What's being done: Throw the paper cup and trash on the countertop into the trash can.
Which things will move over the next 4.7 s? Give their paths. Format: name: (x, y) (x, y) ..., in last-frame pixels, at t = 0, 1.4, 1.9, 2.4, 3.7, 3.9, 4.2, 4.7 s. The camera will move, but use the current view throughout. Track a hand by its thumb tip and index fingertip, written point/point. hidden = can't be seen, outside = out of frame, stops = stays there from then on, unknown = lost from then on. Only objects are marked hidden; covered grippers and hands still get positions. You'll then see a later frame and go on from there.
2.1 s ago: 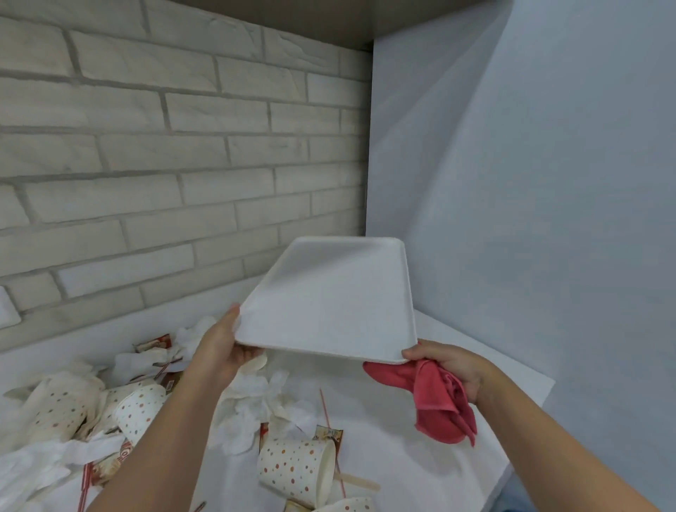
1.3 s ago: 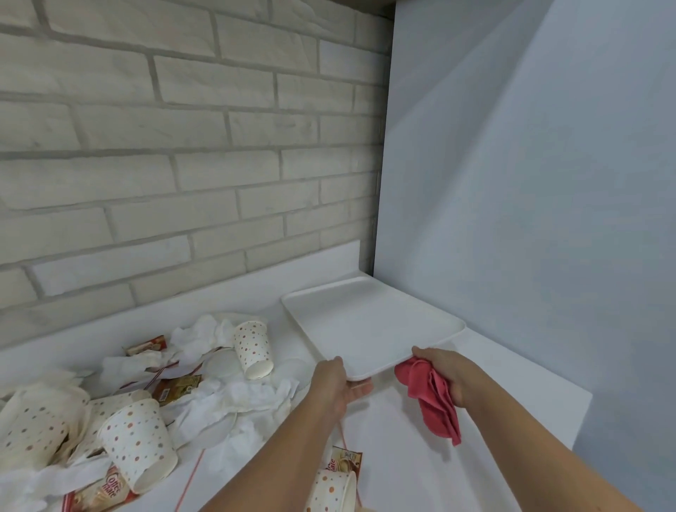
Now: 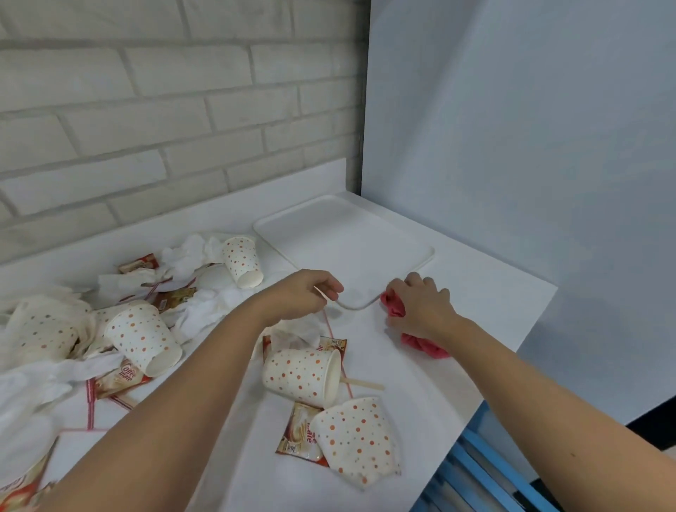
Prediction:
polka-dot paper cup: (302, 377) (510, 401) outside outside stops
flattened polka-dot paper cup: (356, 439) (510, 478) outside stops
red and gold creamer sachet: (302, 434) (302, 434) (302, 434) (302, 434) (298, 441) (297, 439) (297, 441) (291, 470)
brown sachet with stirrers: (333, 348) (333, 348) (333, 348) (333, 348) (328, 367) (334, 371) (337, 388) (336, 407)
left hand: (313, 303)/(342, 292) outside/(550, 394) outside (487, 510)/outside (309, 434)/(299, 431) (306, 431)/(298, 428) (300, 428)/(290, 436) (289, 450)/(278, 461)
right hand: (388, 318)/(389, 288) outside/(515, 457) outside (485, 490)/(496, 499) (348, 370)/(351, 379) (350, 390)/(352, 381) (356, 393)/(359, 397) (356, 421)/(352, 407)

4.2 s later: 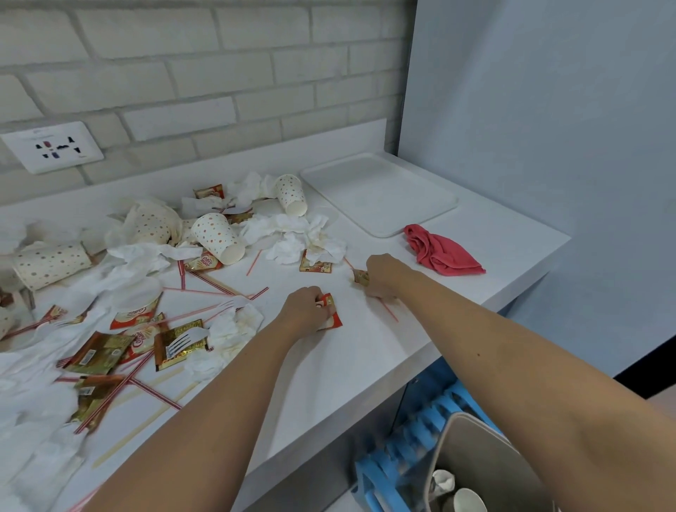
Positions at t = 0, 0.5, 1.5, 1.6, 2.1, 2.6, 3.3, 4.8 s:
red and gold creamer sachet: (327, 311) (320, 328) (470, 478) (471, 486) outside hidden hidden hidden
brown sachet with stirrers: (361, 278) (358, 294) (560, 500) (547, 511) outside hidden hidden hidden
bunch of pink and wooden stirrers: (148, 389) (148, 389) (148, 389) (148, 389) (148, 389) (148, 389) (167, 424) (98, 343)
pair of red striped straws: (156, 395) (156, 395) (156, 395) (156, 395) (156, 395) (156, 395) (156, 395) (225, 388)
left hand: (331, 301)/(323, 306) (322, 312)/(313, 318) (459, 475)/(454, 441) (466, 485)/(458, 452) (465, 396)/(461, 388) (298, 370)/(302, 370) (156, 445)/(143, 416) (47, 396)/(59, 401)
right hand: (375, 286)/(378, 282) (373, 302)/(372, 298) outside outside (486, 445)/(494, 446) (341, 380)/(349, 387) (168, 407)/(178, 397) (226, 382)/(225, 395)

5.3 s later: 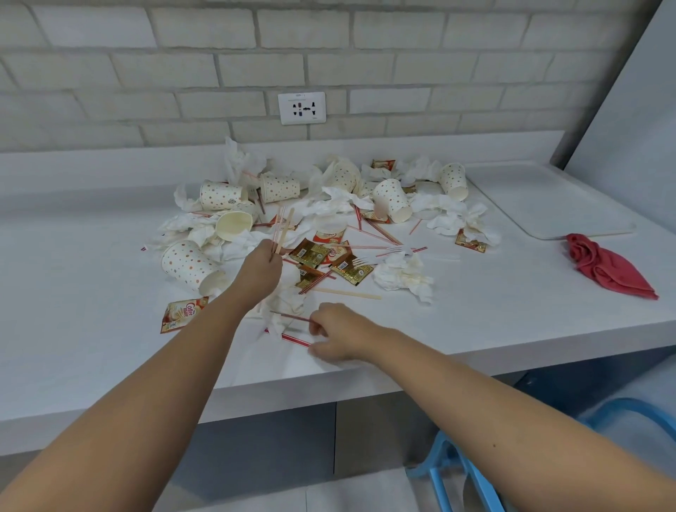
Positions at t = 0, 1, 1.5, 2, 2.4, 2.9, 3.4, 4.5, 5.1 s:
bunch of pink and wooden stirrers: (281, 232) (462, 252) (603, 395) outside stops
pair of red striped straws: (300, 328) (519, 296) outside outside hidden hidden hidden hidden hidden
large crumpled white tissue: (272, 306) (272, 306) (272, 306) (272, 306) (272, 306) (272, 306) (273, 301) (390, 226) (600, 387)
crumpled stained white tissue: (405, 274) (405, 274) (405, 274) (405, 274) (405, 274) (405, 274) (388, 273) (465, 244) (646, 382)
left hand: (273, 253)/(284, 255) (467, 267)/(480, 279) (641, 434)/(664, 445) (593, 445)/(610, 434) (546, 344)/(564, 332) (378, 283)/(383, 265) (283, 321)/(260, 278) (376, 230)/(385, 209) (601, 378)/(614, 397)
right hand: (307, 347)/(310, 337) (515, 306)/(498, 306) (668, 422)/(655, 421) (644, 463)/(628, 447) (570, 344)/(557, 350) (429, 274)/(425, 251) (397, 281)/(399, 265) (483, 251)/(490, 260) outside/(665, 396)

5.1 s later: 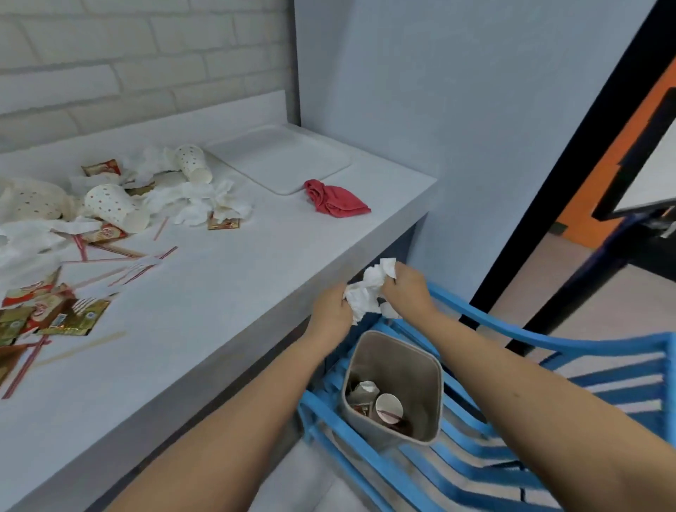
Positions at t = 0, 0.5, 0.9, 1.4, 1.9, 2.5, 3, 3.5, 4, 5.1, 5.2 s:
large crumpled white tissue: (358, 299) (385, 388) (370, 402) stops
crumpled stained white tissue: (380, 279) (420, 368) (390, 406) stops
gold foil sachets: (77, 316) (77, 316) (77, 316) (77, 316) (77, 316) (77, 316) (24, 370) (55, 320) (96, 315) (248, 261) (296, 272)
white plastic forks: (129, 277) (129, 277) (129, 277) (129, 277) (129, 277) (129, 277) (116, 280) (102, 298) (133, 298) (299, 293) (335, 304)
left hand: (344, 296)/(355, 306) (372, 386)/(377, 370) (366, 363)/(376, 353) (314, 307)/(317, 291) (139, 322)/(133, 304) (31, 339)/outside (22, 354)/outside (28, 302)/(28, 316) (86, 325)/(81, 292) (248, 236)/(240, 247) (298, 251)/(287, 266)
right hand: (391, 280)/(385, 284) (419, 356)/(419, 359) (406, 358)/(411, 360) (338, 303)/(352, 317) (214, 301)/(226, 318) (177, 263)/(166, 246) (176, 272)/(171, 274) (154, 295)/(158, 292) (191, 300)/(193, 299) (316, 312)/(319, 314) (354, 327)/(353, 326)

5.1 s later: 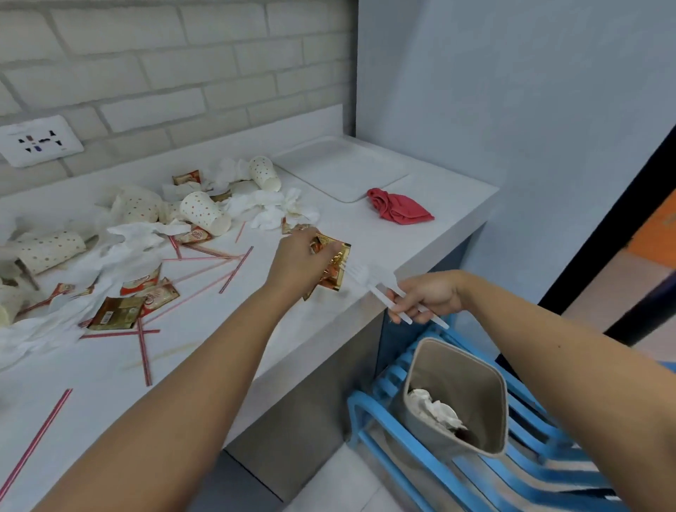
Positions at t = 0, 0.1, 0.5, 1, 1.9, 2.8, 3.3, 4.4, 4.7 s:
gold foil sachets: (330, 263) (373, 275) (427, 366) (437, 391) hidden hidden hidden hidden hidden
white plastic forks: (389, 293) (418, 306) (501, 363) (482, 365) (456, 434) stops
pair of red striped straws: (144, 352) (144, 352) (144, 352) (144, 352) (144, 352) (145, 360) (156, 357) (126, 351) (124, 335)
wooden stirrer with thin straws: (162, 356) (162, 356) (162, 356) (162, 356) (162, 356) (162, 356) (178, 334) (188, 320) (199, 307)
left hand: (338, 240)/(331, 249) (383, 255)/(374, 268) (430, 336)/(420, 349) (445, 363)/(431, 369) (417, 278)/(410, 294) (134, 337)/(157, 325) (146, 346)/(158, 344) (117, 351)/(118, 349) (108, 344)/(117, 331)
right hand: (392, 314)/(397, 316) (428, 331)/(430, 330) (530, 382)/(539, 391) (514, 389)/(513, 392) (419, 322)/(421, 327) (203, 334)/(190, 291) (203, 302)/(193, 314) (232, 308)/(225, 315) (238, 307)/(228, 310)

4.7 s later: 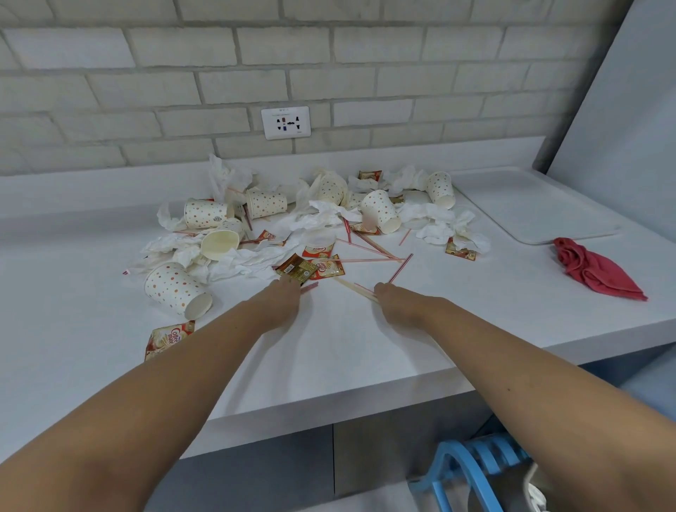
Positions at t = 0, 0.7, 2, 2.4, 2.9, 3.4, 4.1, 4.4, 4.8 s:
pair of red striped straws: (304, 289) (253, 318) (459, 332) (587, 409) (587, 480) outside outside outside hidden
wooden stirrer with thin straws: (361, 290) (401, 268) (497, 312) (621, 391) outside outside outside hidden hidden
left hand: (289, 291)/(294, 283) (241, 327)/(237, 327) (467, 305)/(465, 311) (608, 383)/(611, 395) (606, 462)/(616, 473) (567, 459)/(580, 447) (502, 320)/(494, 314) (358, 289)/(353, 282) (190, 286)/(178, 278)
right hand: (391, 305)/(380, 303) (392, 284)/(399, 287) (508, 321)/(520, 329) (652, 409)/(668, 433) outside outside (498, 360)/(504, 365) (369, 320)/(380, 323) (237, 309)/(247, 291)

